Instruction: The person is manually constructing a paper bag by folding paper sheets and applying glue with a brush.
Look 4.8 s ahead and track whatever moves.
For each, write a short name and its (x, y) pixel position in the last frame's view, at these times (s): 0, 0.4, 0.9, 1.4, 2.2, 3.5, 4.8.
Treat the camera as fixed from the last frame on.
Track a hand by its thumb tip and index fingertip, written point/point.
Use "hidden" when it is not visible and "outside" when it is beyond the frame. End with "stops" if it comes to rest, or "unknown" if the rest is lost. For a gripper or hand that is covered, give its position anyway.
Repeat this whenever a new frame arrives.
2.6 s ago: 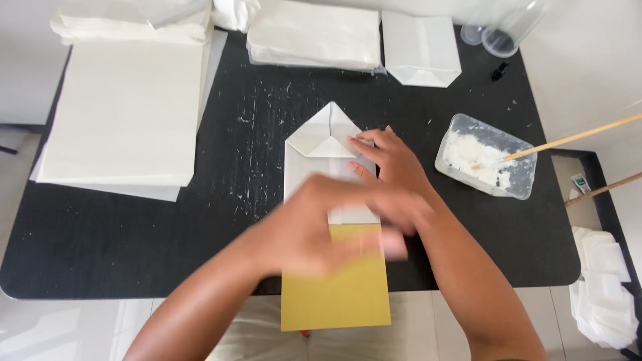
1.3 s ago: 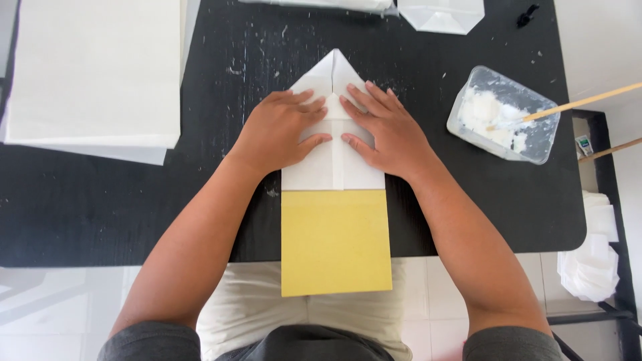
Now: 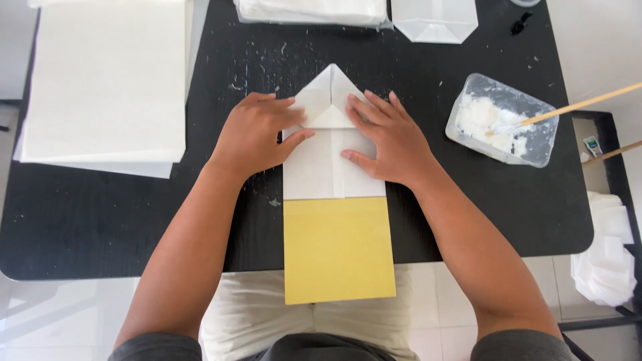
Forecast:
long wooden glue brush: (572, 107) (572, 107) (572, 107) (580, 106) (555, 100) (587, 104) (583, 95)
left hand: (310, 138)/(309, 121) (308, 143)/(309, 116) (319, 145)/(321, 109) (339, 160)/(349, 118) (332, 136)/(339, 111) (323, 116)/(325, 91) (319, 122)/(323, 105)
right hand: (344, 151)/(343, 112) (341, 154)/(340, 120) (443, 94)/(437, 74) (600, 91)/(628, 110) (592, 85)/(576, 89) (627, 97)/(620, 82) (571, 99)/(561, 101)

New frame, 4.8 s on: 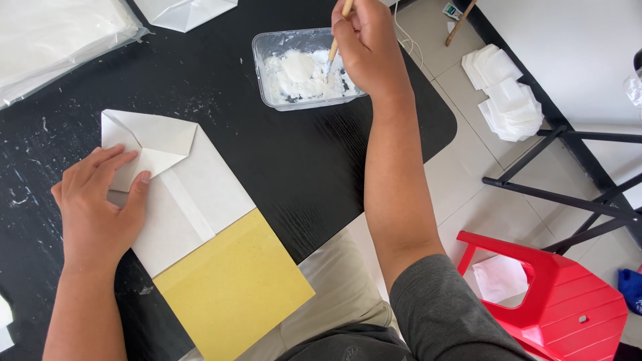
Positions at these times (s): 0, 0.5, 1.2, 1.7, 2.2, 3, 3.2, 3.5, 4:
white paper bag with yellow card insert: (196, 223) (200, 222) (203, 219) (206, 216) stops
long wooden glue brush: (347, 8) (275, 14) (149, 24) (133, 19) (78, 71) (85, 89) (87, 88) (94, 92) (98, 90)
left hand: (144, 177)/(135, 158) (147, 174)/(125, 148) (192, 173)/(162, 137) (198, 168)/(160, 127) (204, 166)/(162, 127) stops
right hand: (341, 17)/(337, 24) outside (125, 50)/(127, 18) (125, 46)/(118, 16) (79, 104)/(76, 80) (80, 113)/(78, 91) (83, 117)/(76, 97) (86, 118)/(79, 97) (89, 114)/(74, 93)

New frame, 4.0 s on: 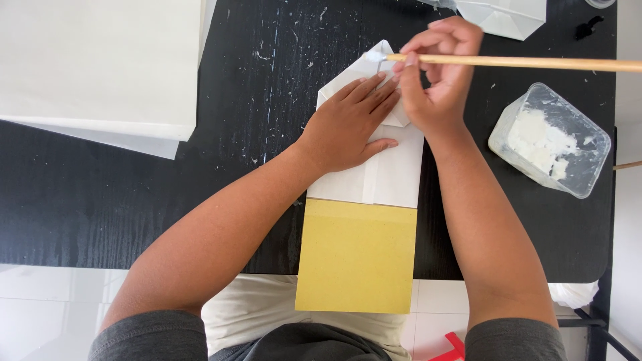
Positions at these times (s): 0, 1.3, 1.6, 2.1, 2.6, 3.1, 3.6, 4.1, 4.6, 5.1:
long wooden glue brush: (507, 62) (523, 55) (511, 54) (531, 57) (520, 55) (526, 56) (530, 48) (518, 61) (535, 47) (508, 36)
right hand: (412, 51)/(434, 32) (423, 49)/(448, 29) (418, 50)/(441, 29) (429, 46)/(455, 27) (427, 46)/(451, 26) (432, 41)/(454, 23) (430, 38)/(454, 22) (428, 42)/(451, 22) (438, 42)/(465, 18) (454, 35)/(471, 23)

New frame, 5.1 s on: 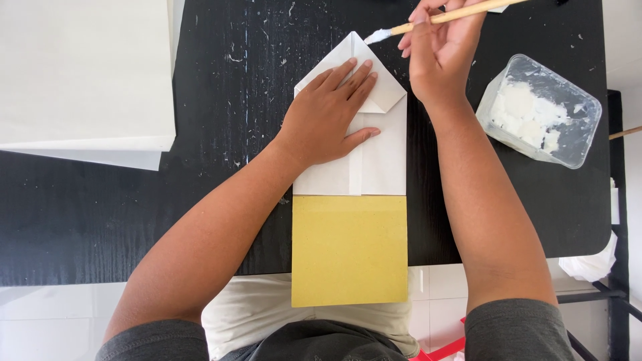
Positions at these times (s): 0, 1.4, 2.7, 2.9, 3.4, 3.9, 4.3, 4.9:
long wooden glue brush: (471, 10) (478, 13) (473, 14) (462, 14) (475, 13) (477, 15) (461, 26) (640, 103)
right hand: (418, 15)/(433, 2) (408, 23)/(418, 9) (423, 26)/(415, 31) (417, 31)/(408, 37) (416, 23)/(410, 25) (407, 22)/(403, 26) outside/(477, 23) (641, 84)/outside

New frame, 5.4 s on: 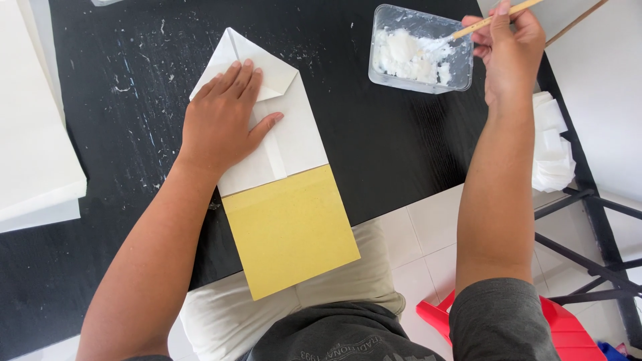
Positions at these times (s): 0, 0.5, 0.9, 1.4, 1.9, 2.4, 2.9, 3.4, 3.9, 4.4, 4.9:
long wooden glue brush: (497, 17) (467, 30) (470, 36) stops
left hand: (280, 113)/(258, 70) (278, 114)/(257, 71) (276, 113)/(256, 70) (234, 69)/(211, 48) (236, 57)/(223, 32) (234, 67)/(229, 23) (243, 89)/(235, 33) (252, 112)/(232, 66) (248, 103)/(235, 76) (240, 100)/(215, 66) (231, 97)/(203, 60)
right hand: (498, 2)/(487, 16) (438, 33)/(483, 19) (426, 38)/outside (253, 73)/(255, 25) (244, 88)/(258, 17) (245, 87)/(261, 12) (245, 86)/(246, 19) (255, 100)/(243, 42) (251, 97)/(242, 70) (252, 95)/(241, 75) (252, 93)/(250, 66)

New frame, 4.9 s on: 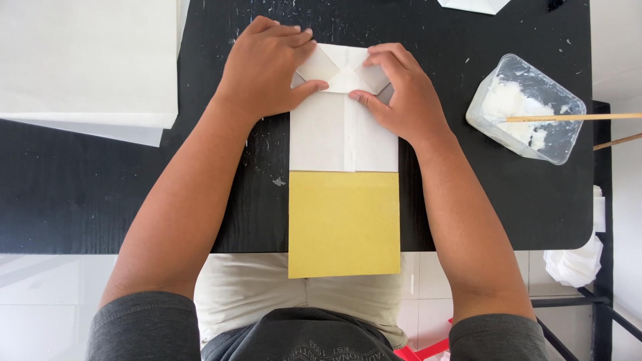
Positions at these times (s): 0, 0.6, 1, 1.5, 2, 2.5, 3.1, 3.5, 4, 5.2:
white paper bag with yellow card insert: (344, 152) (345, 148) (346, 147) (342, 146) (337, 142) (337, 142) (337, 142) (336, 143) (335, 144) (334, 133)
left hand: (329, 87)/(319, 44) (336, 94)/(336, 62) (340, 88)/(328, 42) (353, 96)/(346, 53) (351, 107)/(345, 54) (350, 87)/(348, 63) (345, 96)/(338, 45) (339, 91)/(337, 47) (337, 90)/(336, 46) (334, 79)/(335, 48)
right hand: (353, 92)/(363, 66) (355, 86)/(355, 68) (355, 86)/(364, 61) (349, 84)/(356, 65) (355, 82)/(368, 54) (351, 83)/(379, 39) (357, 83)/(373, 37) (357, 83)/(360, 61) (358, 81)/(360, 48) (347, 74)/(350, 54)

